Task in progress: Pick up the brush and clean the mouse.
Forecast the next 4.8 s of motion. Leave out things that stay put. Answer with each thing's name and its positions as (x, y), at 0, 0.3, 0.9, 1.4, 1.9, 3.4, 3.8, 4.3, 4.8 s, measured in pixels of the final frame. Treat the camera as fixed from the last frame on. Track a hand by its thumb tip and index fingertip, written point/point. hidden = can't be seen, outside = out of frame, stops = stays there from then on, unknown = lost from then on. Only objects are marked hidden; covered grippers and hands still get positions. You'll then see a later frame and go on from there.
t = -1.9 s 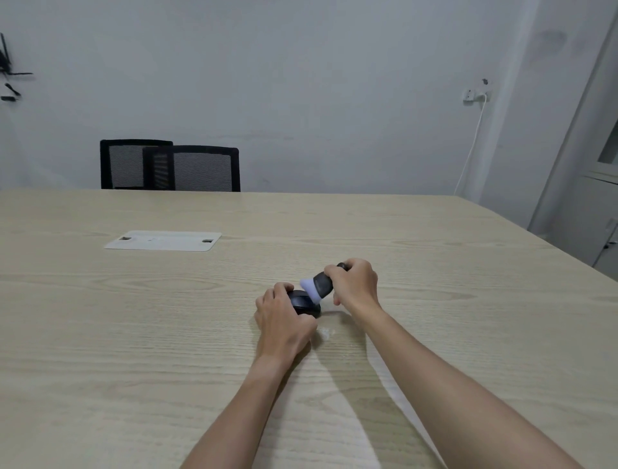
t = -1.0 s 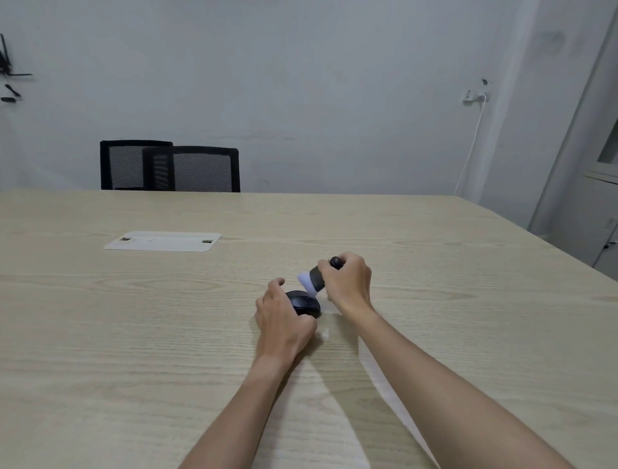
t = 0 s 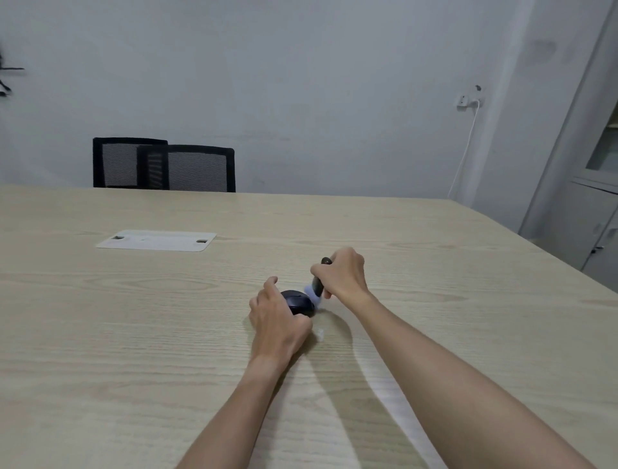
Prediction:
black computer mouse: (296, 304) (294, 303) (289, 300) (292, 301) (295, 298) (285, 293) (294, 297) stops
black-handled brush with lavender bristles: (319, 284) (306, 286) (303, 283) (275, 278) (307, 264) (315, 276) (316, 281) (320, 288) (325, 289)
left hand: (297, 317)/(274, 279) (298, 314)/(273, 279) (295, 315)/(257, 275) (299, 308)/(257, 270) (293, 316)/(262, 270) (297, 302)/(288, 283) (293, 312)/(294, 290) (300, 312)/(294, 290) (288, 311)/(289, 282)
right hand: (322, 276)/(324, 290) (313, 278)/(320, 283) (307, 274)/(314, 275) (286, 269)/(290, 269) (316, 251)/(322, 253) (322, 266)/(326, 275) (324, 265)/(330, 276) (328, 277)/(337, 282) (328, 276)/(340, 286)

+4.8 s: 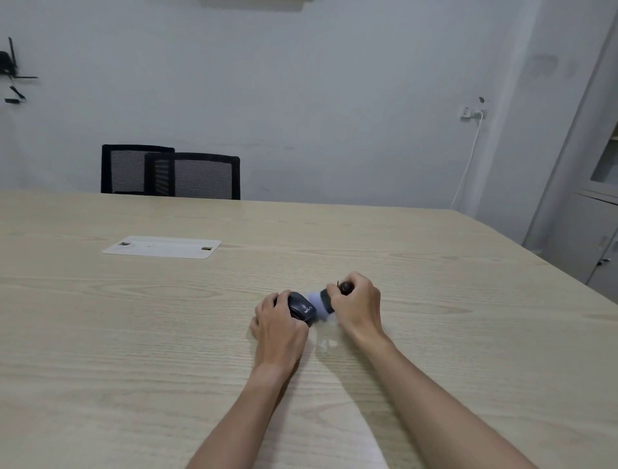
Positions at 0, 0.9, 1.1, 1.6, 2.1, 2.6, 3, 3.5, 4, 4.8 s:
black-handled brush with lavender bristles: (328, 300) (325, 303) (333, 303) (330, 300) (326, 303) (315, 303) (318, 308) (316, 301) (308, 298) (291, 285)
left hand: (292, 321)/(293, 292) (293, 327)/(296, 290) (295, 325)/(297, 293) (299, 326)/(299, 299) (300, 324)/(301, 301) (298, 321)/(297, 304) (299, 321)/(296, 300) (298, 323)/(280, 291) (306, 318)/(271, 287) (307, 315)/(268, 287)
right hand: (332, 287)/(343, 297) (330, 290)/(346, 303) (336, 292)/(351, 304) (337, 290)/(351, 304) (330, 295)/(344, 307) (321, 295)/(336, 305) (325, 299)/(341, 309) (321, 292)/(334, 301) (311, 286)/(323, 293) (297, 276)/(311, 277)

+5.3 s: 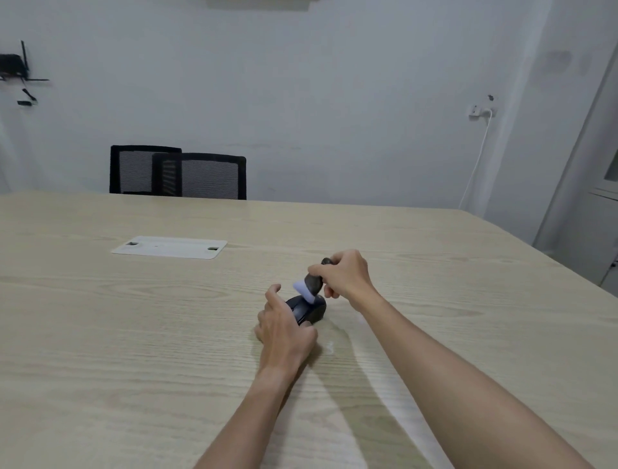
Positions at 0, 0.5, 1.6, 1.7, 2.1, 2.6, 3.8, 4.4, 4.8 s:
black-handled brush with lavender bristles: (313, 282) (333, 290) (308, 282) (302, 281) (323, 278) (310, 278) (335, 290) (321, 302) (319, 298)
left hand: (304, 324)/(278, 287) (304, 324)/(277, 288) (324, 318)/(264, 281) (321, 317)/(265, 281) (319, 320)/(266, 282) (320, 322)/(265, 279) (316, 320)/(272, 282) (309, 318)/(276, 285) (315, 319)/(279, 289)
right hand: (319, 275)/(334, 277) (336, 284)/(347, 283) (310, 274)/(322, 272) (307, 273)/(320, 272) (327, 270)/(333, 270) (316, 269)/(321, 269) (340, 277)/(355, 292) (322, 288)/(336, 298) (320, 285)/(339, 298)

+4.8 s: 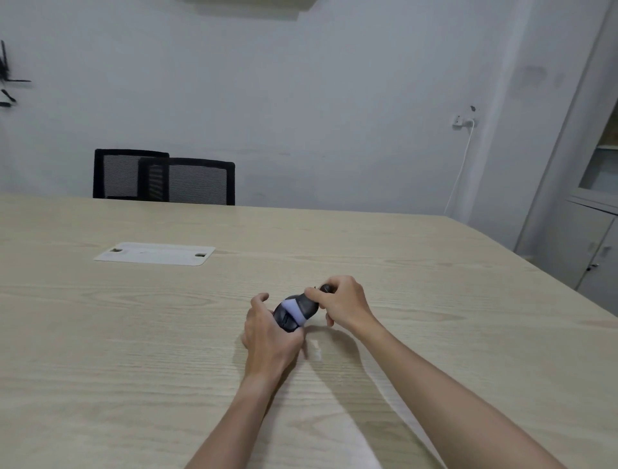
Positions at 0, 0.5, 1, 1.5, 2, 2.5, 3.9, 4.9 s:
black-handled brush with lavender bristles: (307, 305) (326, 293) (324, 291) (322, 294) (314, 302) (327, 303) (316, 296) (320, 299)
left hand: (303, 326)/(267, 296) (299, 328)/(279, 305) (299, 330)/(286, 306) (293, 331)/(284, 306) (289, 333)/(284, 307) (282, 321)/(283, 302) (307, 322)/(296, 304) (296, 328)/(280, 297)
right hand: (308, 291)/(327, 304) (323, 284)/(337, 290) (324, 277)/(336, 284) (326, 281)/(336, 291) (316, 288)/(328, 293) (325, 288)/(340, 299) (321, 280)/(332, 294) (321, 284)/(332, 294)

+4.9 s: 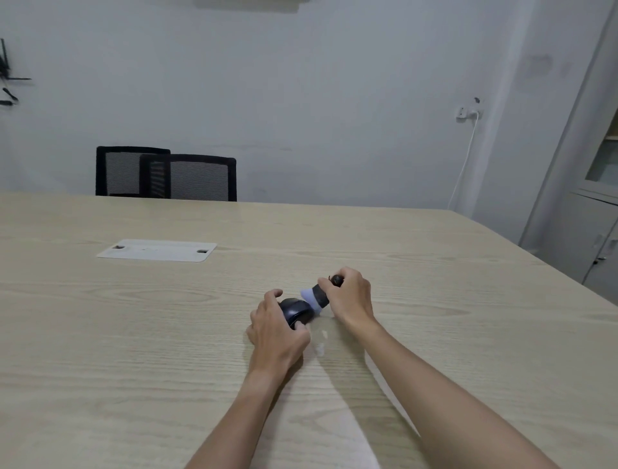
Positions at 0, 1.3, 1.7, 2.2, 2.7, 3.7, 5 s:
black-handled brush with lavender bristles: (322, 294) (320, 290) (315, 287) (314, 287) (324, 289) (313, 298) (292, 280)
left hand: (298, 323)/(282, 293) (298, 328)/(285, 291) (296, 328)/(283, 289) (298, 326)/(276, 283) (298, 326)/(279, 283) (303, 323)/(294, 305) (318, 323)/(261, 282)
right hand: (323, 279)/(334, 289) (320, 273)/(329, 276) (315, 271)/(325, 274) (318, 269)/(318, 268) (330, 274)/(337, 274) (315, 284)/(330, 295) (291, 269)/(302, 267)

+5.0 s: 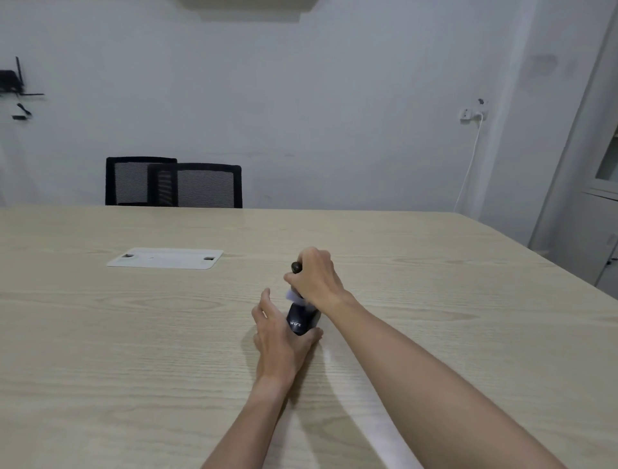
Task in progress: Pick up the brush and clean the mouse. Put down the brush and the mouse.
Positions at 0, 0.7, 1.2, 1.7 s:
black-handled brush with lavender bristles: (297, 286) (287, 295) (323, 294) (372, 320)
left hand: (324, 330)/(267, 289) (324, 328)/(265, 286) (327, 329)/(277, 287) (329, 328)/(286, 299)
right hand: (297, 276)/(307, 273) (285, 284)/(297, 281) (325, 284)/(337, 286) (376, 309)/(385, 324)

